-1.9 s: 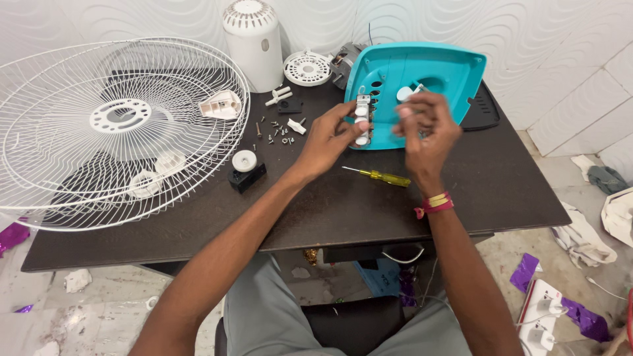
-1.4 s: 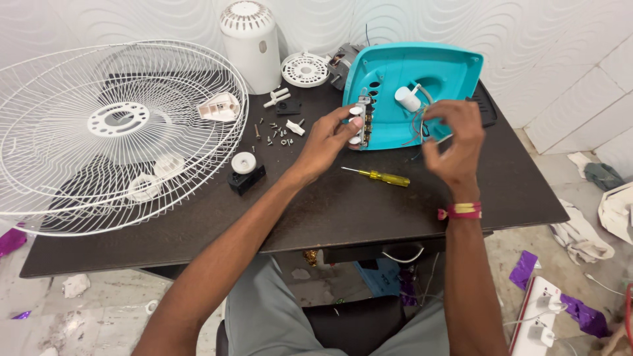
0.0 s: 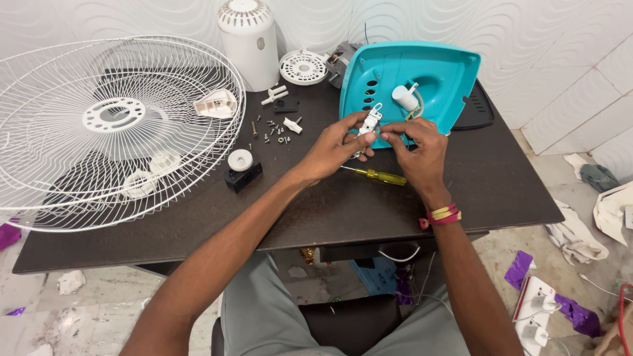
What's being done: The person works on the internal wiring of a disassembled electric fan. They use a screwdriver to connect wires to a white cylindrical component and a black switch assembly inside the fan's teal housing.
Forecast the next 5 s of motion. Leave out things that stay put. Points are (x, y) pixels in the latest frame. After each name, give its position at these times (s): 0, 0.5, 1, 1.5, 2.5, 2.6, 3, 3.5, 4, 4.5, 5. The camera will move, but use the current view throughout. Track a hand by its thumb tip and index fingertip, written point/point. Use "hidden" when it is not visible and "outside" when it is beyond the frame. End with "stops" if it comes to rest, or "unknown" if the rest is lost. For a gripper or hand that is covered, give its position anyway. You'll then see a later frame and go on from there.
left hand: (373, 136)/(376, 116) (374, 137)/(379, 119) (372, 135)/(377, 119) (372, 133)/(380, 120) (371, 133)/(379, 122) (371, 133)/(379, 123) (373, 136)/(378, 124) (372, 135)/(377, 124) (375, 137)/(376, 119) (369, 133)/(377, 130) (370, 139)/(374, 135)
right hand: (384, 133)/(386, 128) (383, 133)/(385, 128) (383, 134)/(385, 128) (383, 131)/(385, 128) (385, 133)/(387, 128) (384, 134)/(386, 129) (385, 133)/(388, 130) (385, 135)/(388, 132) (385, 137)/(386, 129) (380, 135)/(401, 121) (378, 140)/(398, 127)

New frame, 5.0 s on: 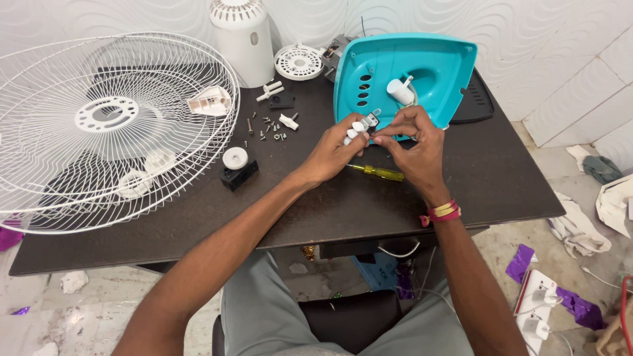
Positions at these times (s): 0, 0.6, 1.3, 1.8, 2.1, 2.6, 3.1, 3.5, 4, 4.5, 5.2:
push-button switch assembly: (359, 129) (356, 129) (360, 131) (358, 130) (359, 132) (355, 129) (348, 126) (350, 125) (339, 120) (339, 115) (351, 123)
bundle of thin colored wires: (398, 125) (396, 125) (397, 125) (396, 126) (397, 126) (396, 125) (391, 120) (391, 126) (383, 125) (385, 121) (389, 120)
left hand: (367, 135)/(371, 130) (369, 134)/(371, 132) (371, 137)/(365, 126) (369, 136)/(365, 128) (372, 139)/(369, 130) (370, 137)/(368, 134) (361, 131)/(357, 128) (362, 131)/(357, 128) (351, 125)/(350, 127) (356, 119)/(355, 121) (348, 116)/(365, 107)
right hand: (374, 135)/(395, 122) (373, 137)/(395, 123) (374, 136)/(397, 124) (372, 136)/(396, 124) (372, 138)/(395, 123) (373, 140)/(396, 122) (375, 148)/(389, 131) (376, 142)/(392, 123) (373, 152)/(378, 133) (372, 145)/(373, 136) (381, 129)/(386, 126)

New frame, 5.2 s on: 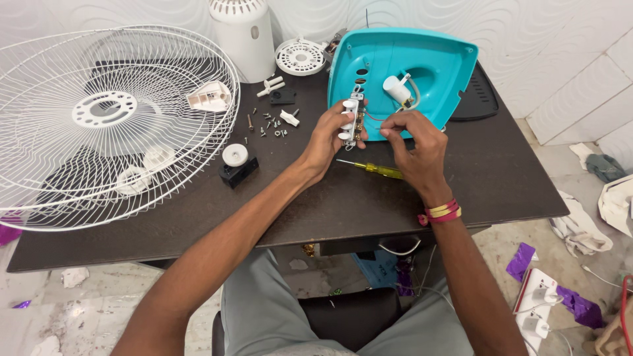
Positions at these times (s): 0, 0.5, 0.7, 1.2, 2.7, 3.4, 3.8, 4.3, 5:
push-button switch assembly: (352, 120) (359, 128) (361, 129) (361, 130) (364, 129) (367, 132) (366, 132) (364, 130) (364, 128)
left hand: (349, 113)/(366, 104) (349, 115)/(366, 122) (350, 116)/(364, 124) (352, 116)/(366, 127) (363, 123)/(374, 122) (367, 129)/(375, 124) (369, 128)/(378, 122) (370, 134)/(373, 126) (370, 142)/(370, 117)
right hand: (383, 127)/(388, 123) (380, 130)/(381, 125) (382, 131)/(384, 126) (382, 129)/(384, 124) (382, 132)/(387, 126) (382, 131)/(387, 127) (381, 133)/(385, 128) (379, 134)/(385, 128) (374, 141)/(373, 133)

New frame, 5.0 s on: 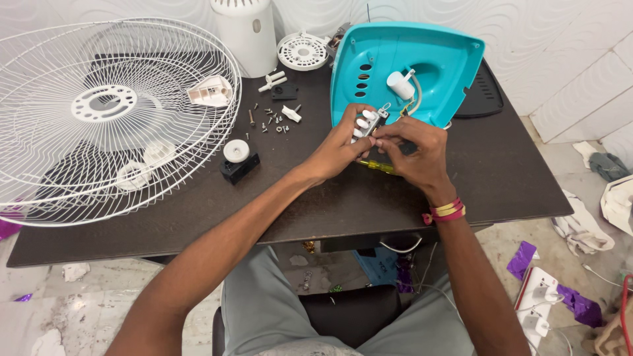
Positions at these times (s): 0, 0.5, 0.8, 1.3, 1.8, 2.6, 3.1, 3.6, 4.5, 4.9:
push-button switch assembly: (367, 126) (368, 128) (367, 129) (366, 128) (364, 120) (371, 121) (377, 122) (361, 106) (358, 110) (364, 113)
left hand: (373, 140)/(374, 115) (376, 135)/(382, 125) (377, 132)/(381, 126) (377, 132)/(383, 127) (377, 130)/(375, 124) (372, 143)/(370, 107) (382, 141)/(377, 110) (371, 120)/(367, 98) (360, 116)/(363, 106) (371, 128)/(367, 104)
right hand: (378, 140)/(377, 131) (382, 135)/(381, 128) (382, 134)/(391, 126) (383, 133)/(407, 122) (384, 139)/(404, 128) (383, 133)/(382, 125) (385, 129)/(388, 126) (426, 107)/(420, 107) (392, 128)/(384, 123) (393, 121)/(392, 112)

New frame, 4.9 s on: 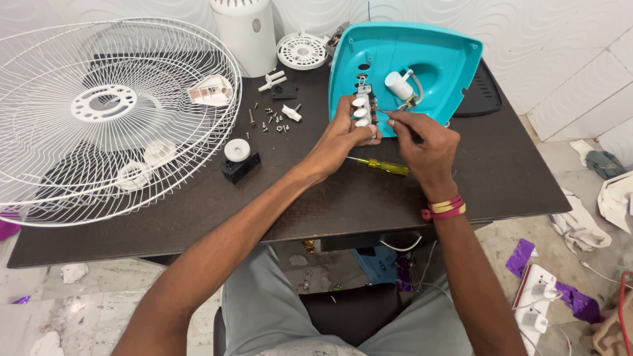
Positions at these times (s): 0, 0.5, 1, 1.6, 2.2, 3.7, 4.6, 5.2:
push-button switch assembly: (364, 111) (366, 106) (367, 103) (372, 109) (374, 114) (377, 125) (376, 122) (374, 120)
bundle of thin colored wires: (399, 111) (404, 113) (402, 112) (400, 118) (401, 122) (406, 121) (403, 122) (401, 125)
left hand: (371, 126)/(367, 102) (378, 125)/(364, 102) (380, 125)/(361, 96) (383, 133)/(368, 99) (386, 140)/(369, 105) (389, 148)/(373, 112) (380, 128)/(366, 92) (375, 117)/(370, 96)
right hand: (393, 119)/(392, 110) (444, 110)/(443, 102) (403, 116)/(405, 109) (397, 122)/(398, 116) (394, 126)/(399, 121) (380, 138)/(391, 127) (384, 131)/(389, 123) (387, 125)/(391, 120)

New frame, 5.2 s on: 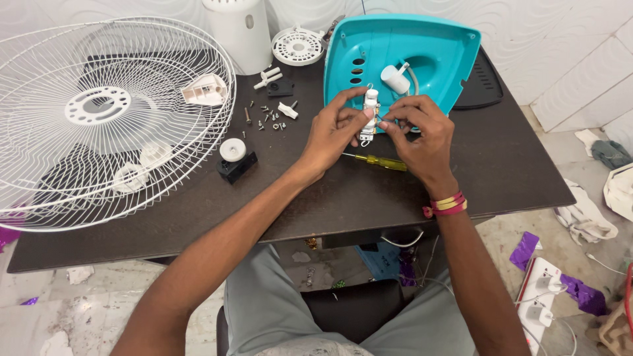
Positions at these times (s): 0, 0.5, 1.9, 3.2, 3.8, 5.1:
push-button switch assembly: (370, 116) (371, 116) (380, 105) (365, 116) (362, 116) (359, 118)
left hand: (370, 113)/(366, 92) (375, 115)/(370, 91) (372, 121)/(370, 115) (363, 107)/(368, 107) (362, 109)/(360, 100) (361, 108)/(359, 101)
right hand: (383, 121)/(387, 116) (387, 122)/(389, 118) (386, 119)/(394, 109) (420, 100)/(422, 97) (432, 100)/(433, 87) (395, 117)/(394, 110)

